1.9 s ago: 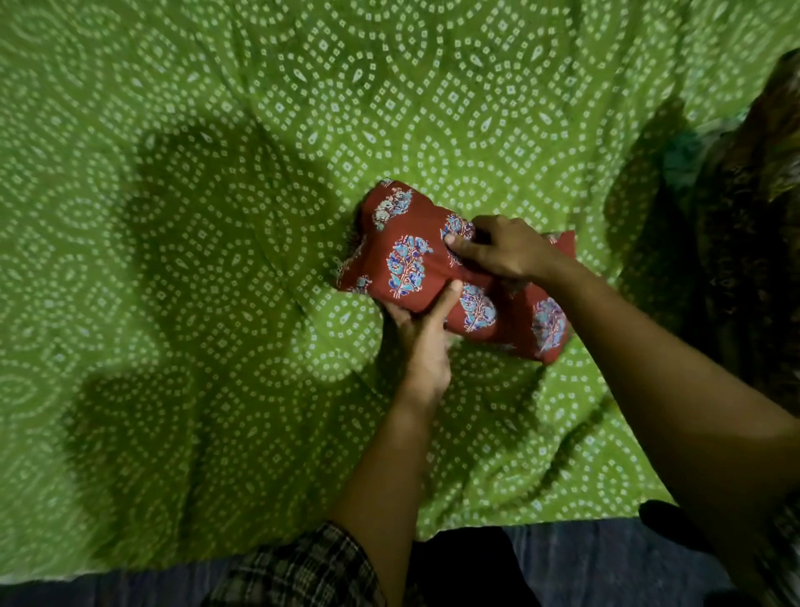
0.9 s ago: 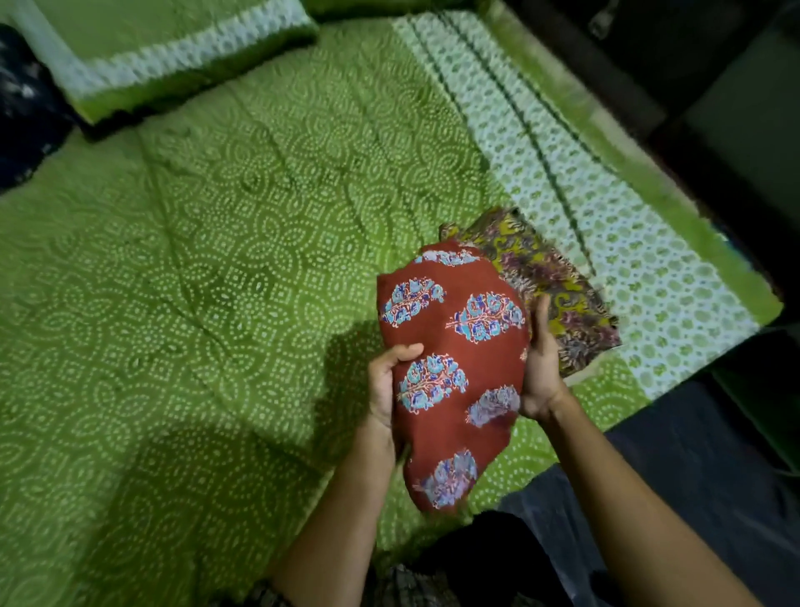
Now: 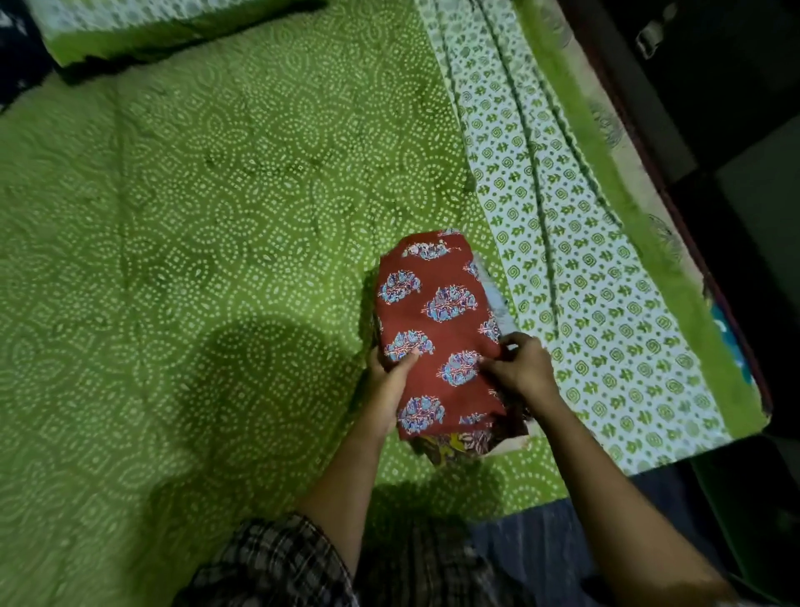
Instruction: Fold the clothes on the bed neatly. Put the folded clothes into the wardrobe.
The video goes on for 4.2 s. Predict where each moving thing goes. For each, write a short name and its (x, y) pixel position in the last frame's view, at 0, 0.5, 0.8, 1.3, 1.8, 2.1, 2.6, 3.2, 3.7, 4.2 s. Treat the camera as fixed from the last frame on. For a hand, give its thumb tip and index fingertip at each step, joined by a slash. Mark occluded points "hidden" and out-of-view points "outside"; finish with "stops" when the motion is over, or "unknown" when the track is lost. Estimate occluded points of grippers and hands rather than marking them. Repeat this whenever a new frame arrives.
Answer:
red patterned folded garment: (438, 335) (458, 331) (489, 334) (492, 328) (505, 329) (513, 343) (500, 356) outside hidden hidden
yellow floral folded garment: (456, 442) (474, 439) (488, 444) (495, 437) (518, 445) (527, 459) (512, 487) outside outside hidden
left hand: (422, 348)/(394, 346) (454, 339)/(412, 329) (478, 346)/(435, 332) (483, 313)/(461, 311) (485, 336)/(482, 327) (493, 343)/(477, 328) (456, 316)/(461, 330) outside/(575, 596) unknown
right hand: (474, 360)/(491, 349) (469, 356)/(493, 333) (501, 361)/(513, 349) (498, 341)/(505, 323) (548, 284)/(519, 302) (530, 327)/(511, 337) (527, 386)/(507, 364) outside unknown

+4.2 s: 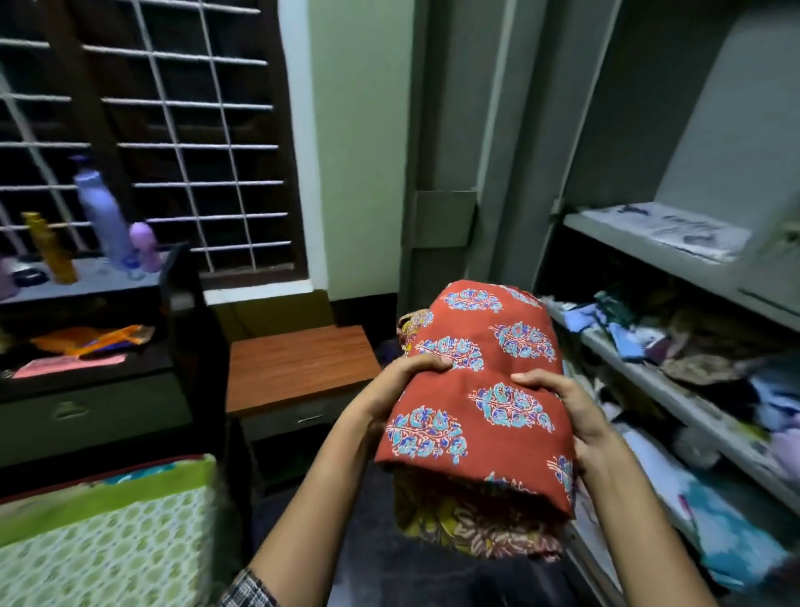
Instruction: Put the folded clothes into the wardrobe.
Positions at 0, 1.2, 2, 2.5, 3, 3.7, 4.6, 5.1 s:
red patterned folded garment: (485, 382) (624, 193) (627, 199) (632, 194) (617, 195) (614, 196) stops
yellow floral folded garment: (475, 523) (584, 233) (597, 225) (602, 225) (607, 230) (592, 230) (588, 238) (580, 222)
left hand: (455, 367)/(460, 369) (618, 179)/(618, 188) (611, 191)/(604, 191) (616, 166)/(614, 167) (612, 224)/(637, 194) (592, 224)/(620, 200) (622, 199)/(620, 192) (638, 173)/(654, 186)
right hand: (506, 387)/(488, 371) (641, 192)/(637, 196) (640, 191)/(650, 198) (652, 187)/(672, 176) (653, 188)/(667, 206) (628, 208)/(649, 204) (626, 201)/(633, 192) (670, 185)/(667, 192)

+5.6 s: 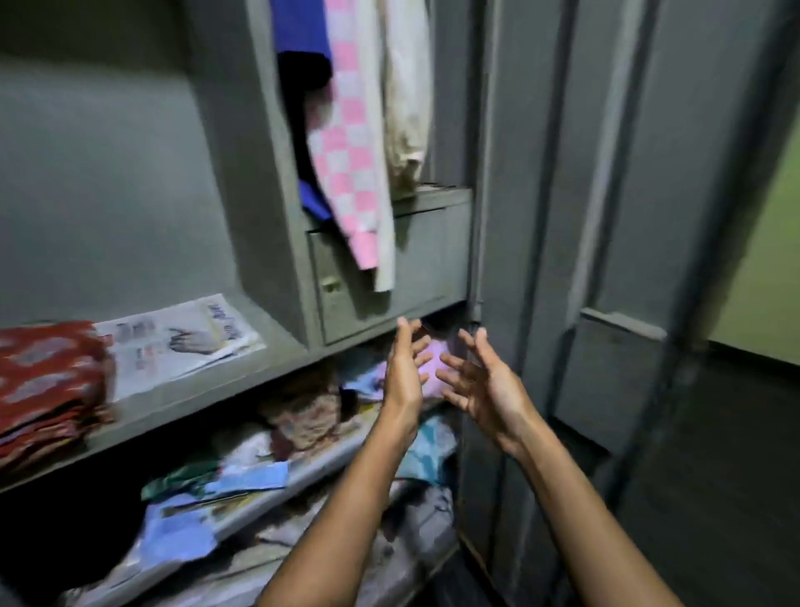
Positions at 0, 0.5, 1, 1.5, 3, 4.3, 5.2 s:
grey floral folded clothes stack: hidden hidden hidden hidden hidden outside (250, 383)
left hand: (400, 323)/(423, 323) outside unknown
right hand: (475, 332)/(453, 327) outside unknown

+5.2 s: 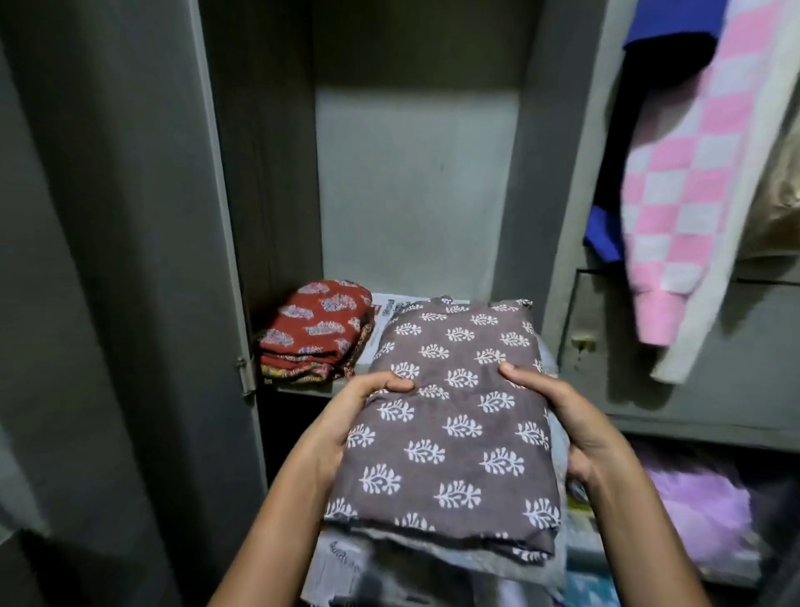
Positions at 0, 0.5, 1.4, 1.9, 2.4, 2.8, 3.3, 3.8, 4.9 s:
grey floral folded clothes stack: (450, 419) (423, 335) (424, 333) (427, 342) (427, 342) hidden hidden hidden hidden
left hand: (419, 399)/(421, 401) (402, 313)/(402, 312) (428, 327)/(428, 320) (428, 345)/(424, 331) (480, 397)/(476, 383) outside unknown
right hand: (489, 380)/(475, 372) (436, 310)/(448, 311) (436, 341)/(431, 339) (440, 349)/(439, 361) (509, 438)/(506, 422) outside unknown

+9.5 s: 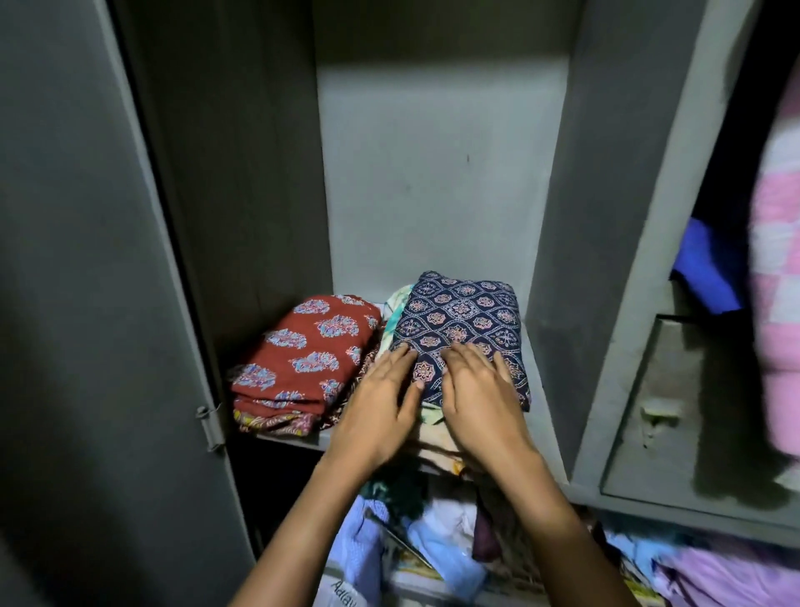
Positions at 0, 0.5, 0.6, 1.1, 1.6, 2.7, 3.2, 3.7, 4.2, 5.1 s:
mirrored steel wardrobe door: (88, 350) (88, 350) (88, 350) (88, 350) outside (358, 371) (419, 329) (434, 312) (492, 350) hidden
left hand: (422, 375)/(416, 340) (49, 556)/(30, 487) outside unknown
right hand: (447, 366)/(443, 340) (167, 530)/(166, 487) outside unknown

